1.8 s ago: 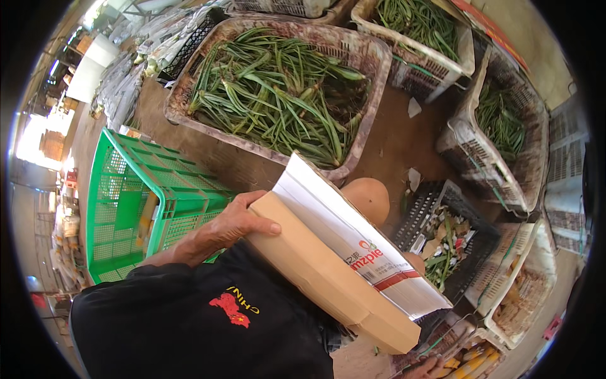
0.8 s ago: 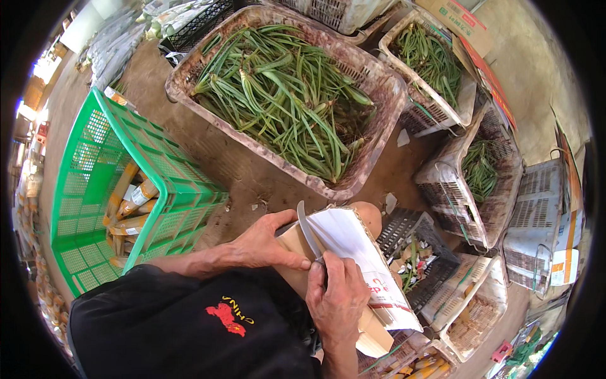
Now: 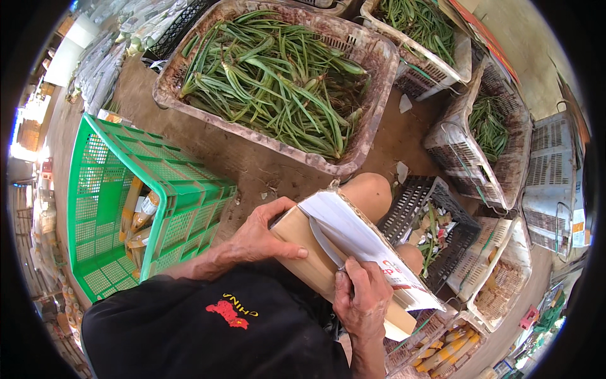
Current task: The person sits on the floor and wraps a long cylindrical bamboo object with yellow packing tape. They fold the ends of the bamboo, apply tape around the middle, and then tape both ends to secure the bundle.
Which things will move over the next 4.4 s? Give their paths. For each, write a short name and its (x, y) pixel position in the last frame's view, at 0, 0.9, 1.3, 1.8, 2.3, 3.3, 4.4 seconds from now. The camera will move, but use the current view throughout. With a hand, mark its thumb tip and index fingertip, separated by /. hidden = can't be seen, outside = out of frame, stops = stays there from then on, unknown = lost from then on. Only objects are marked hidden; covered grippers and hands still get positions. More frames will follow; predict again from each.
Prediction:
rolled brown cardboard bundle: (327, 268) (331, 274) (329, 276) (333, 276) (327, 284) stops
curved-blade knife: (336, 259) (320, 243) (358, 279) (359, 277) (362, 290) (367, 295) (387, 311)
white printed cardboard strip: (369, 249) (365, 252) (359, 249) (362, 252) (350, 259) (343, 255) (341, 252)
left hand: (307, 253)/(304, 216) (297, 256)/(293, 217) (294, 254)/(291, 218) (294, 256)/(296, 213) (284, 261)/(285, 214) (276, 256)/(279, 212) (271, 241)/(276, 202)
right hand: (342, 274)/(347, 257) (323, 258)/(331, 243) (362, 288)/(368, 283) (359, 292)/(367, 277) (365, 302)/(375, 291) (369, 309)/(378, 299) (387, 321)/(393, 314)

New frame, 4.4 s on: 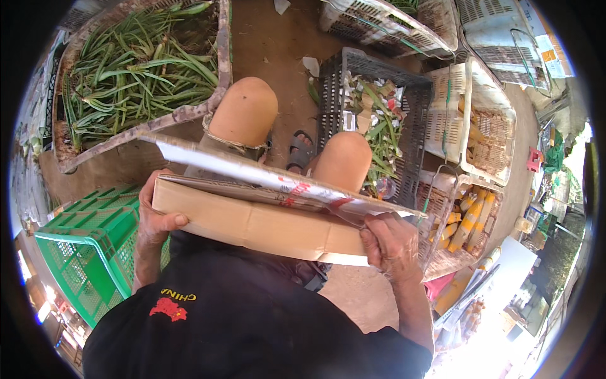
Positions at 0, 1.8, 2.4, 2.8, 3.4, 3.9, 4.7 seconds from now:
rolled brown cardboard bundle: (270, 229) (279, 221) (278, 210) (279, 209) (278, 208) (275, 208) (272, 208)
curved-blade knife: (358, 221) (417, 242) (401, 173) (394, 238) hidden hidden hidden
white printed cardboard strip: (279, 180) (288, 140) (305, 126) (433, 166) (348, 106) stops
left hand: (184, 218)/(176, 177) (180, 198)/(180, 160) (177, 199)/(179, 163) (182, 196)/(184, 163) (178, 194)/(182, 158) (174, 189)/(181, 153) (186, 197)/(185, 163)
right hand: (365, 232)/(366, 221) (424, 250)/(423, 249) (378, 184)/(376, 178) (409, 221)/(408, 224) (357, 194)/(355, 195) (341, 203)/(342, 200) (290, 237)/(294, 187)

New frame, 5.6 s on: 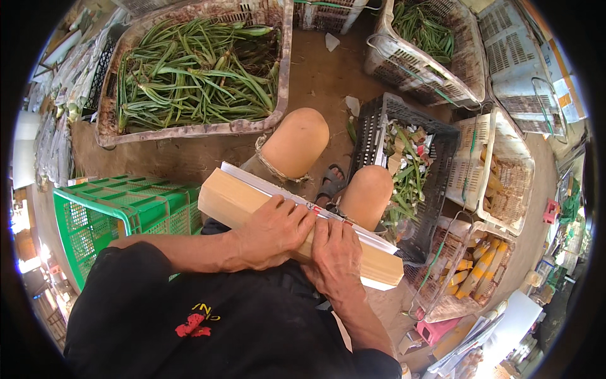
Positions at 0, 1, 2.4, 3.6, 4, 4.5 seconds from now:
rolled brown cardboard bundle: (298, 232) (307, 232) (317, 200) (298, 143) (274, 144) (264, 156)
left hand: (287, 246)/(305, 216) (290, 240)/(303, 215) (307, 206)/(325, 183) (256, 163)/(272, 116) (240, 176)/(243, 134) (243, 184)/(237, 139)
right hand: (309, 262)/(319, 223) (334, 266)/(341, 229) (350, 203)/(369, 185) (388, 231)/(391, 227) (341, 224)/(342, 224) (342, 227)/(342, 232)

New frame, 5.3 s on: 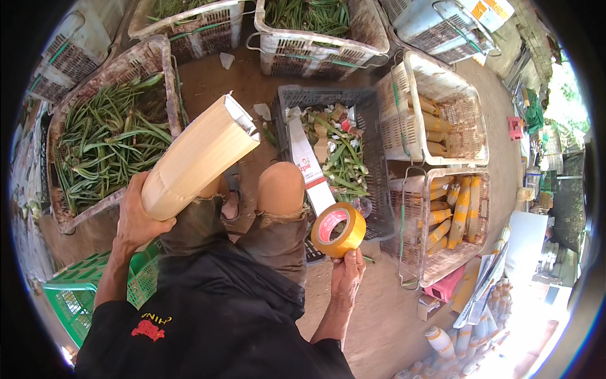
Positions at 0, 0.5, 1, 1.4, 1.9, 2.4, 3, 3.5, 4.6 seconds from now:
rolled brown cardboard bundle: (185, 171) (181, 172) (187, 172) (189, 171) (190, 172) (188, 168) (187, 172) (190, 177) (198, 175)
yellow packing tape roll: (338, 229) (301, 194) (302, 188) (313, 204) (323, 213) (294, 237) (262, 174) (255, 168) (251, 168)
left hand: (169, 218)/(152, 176) (174, 220)/(153, 180) (176, 222)/(156, 184) (177, 222)/(158, 184) (175, 221)/(157, 183) (176, 221)/(157, 181) (177, 226)/(158, 185) (180, 231)/(162, 188) (182, 231)/(164, 187)
right hand: (352, 247)/(344, 242) (335, 210)/(321, 199) (317, 203)/(308, 192) (319, 196)/(311, 189) (321, 198)/(317, 208) (333, 234)/(310, 210) (266, 203)/(269, 187) (256, 194)/(261, 185) (250, 182)/(260, 151)

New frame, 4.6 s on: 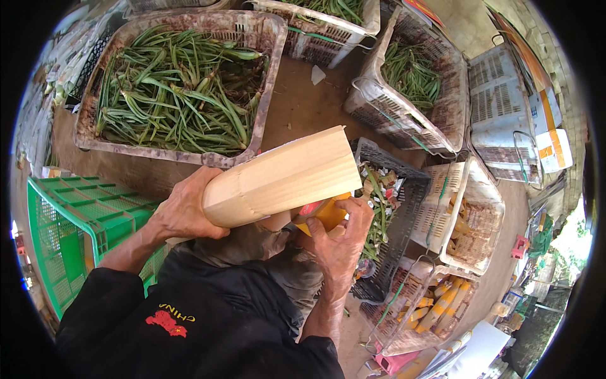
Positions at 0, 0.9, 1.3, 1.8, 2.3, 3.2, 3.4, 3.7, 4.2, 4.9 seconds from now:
rolled brown cardboard bundle: (265, 187) (267, 188) (269, 187) (269, 187) (269, 188) (299, 184) (295, 194) (283, 208) (281, 213) (283, 219)
yellow packing tape roll: (322, 210) (318, 213) (317, 214) (321, 213) (319, 212) (288, 251) (288, 257) (290, 281) (306, 276) (297, 281)
left hand: (223, 230)/(222, 177) (225, 230)/(225, 177) (226, 231)/(225, 178) (226, 230)/(226, 178) (228, 229)/(227, 177) (280, 204)/(289, 164) (276, 208)/(291, 179) (277, 219)/(291, 203) (278, 223)/(294, 196) (277, 230)/(295, 200)
right hand: (312, 220)/(339, 202) (336, 205)/(343, 200) (338, 201)/(342, 198) (338, 208)/(349, 199) (344, 199)/(348, 200) (309, 243)/(306, 241) (309, 244)/(307, 243) (325, 211)/(329, 211) (322, 187)/(327, 187) (308, 198)/(310, 199)

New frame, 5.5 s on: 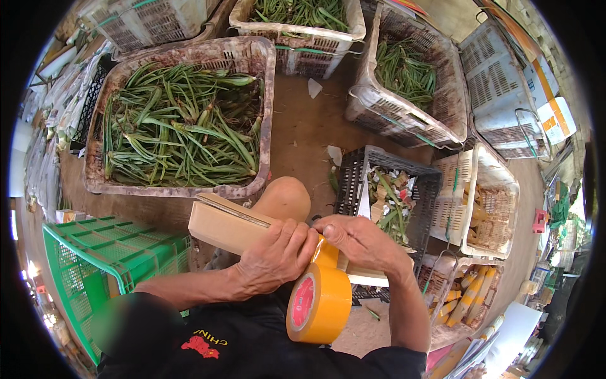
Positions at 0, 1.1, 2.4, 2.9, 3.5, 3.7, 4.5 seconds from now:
rolled brown cardboard bundle: (298, 243) (308, 234) (301, 230) (288, 256) (283, 261) (287, 259) (293, 239)
yellow packing tape roll: (319, 303) (319, 293) (306, 273) (294, 284) (333, 234) (337, 233) (363, 254)
left hand: (298, 253)/(307, 226) (295, 238)/(310, 210) (292, 238)/(300, 211) (279, 255)/(292, 230) (278, 265)/(293, 247) (283, 264)/(297, 246) (307, 245)/(311, 229)
right hand: (323, 225)/(319, 225) (335, 282)/(308, 282) (334, 266)/(324, 259) (321, 251)/(313, 250) (324, 228)/(317, 228) (332, 220)/(328, 219) (363, 222)/(357, 222)

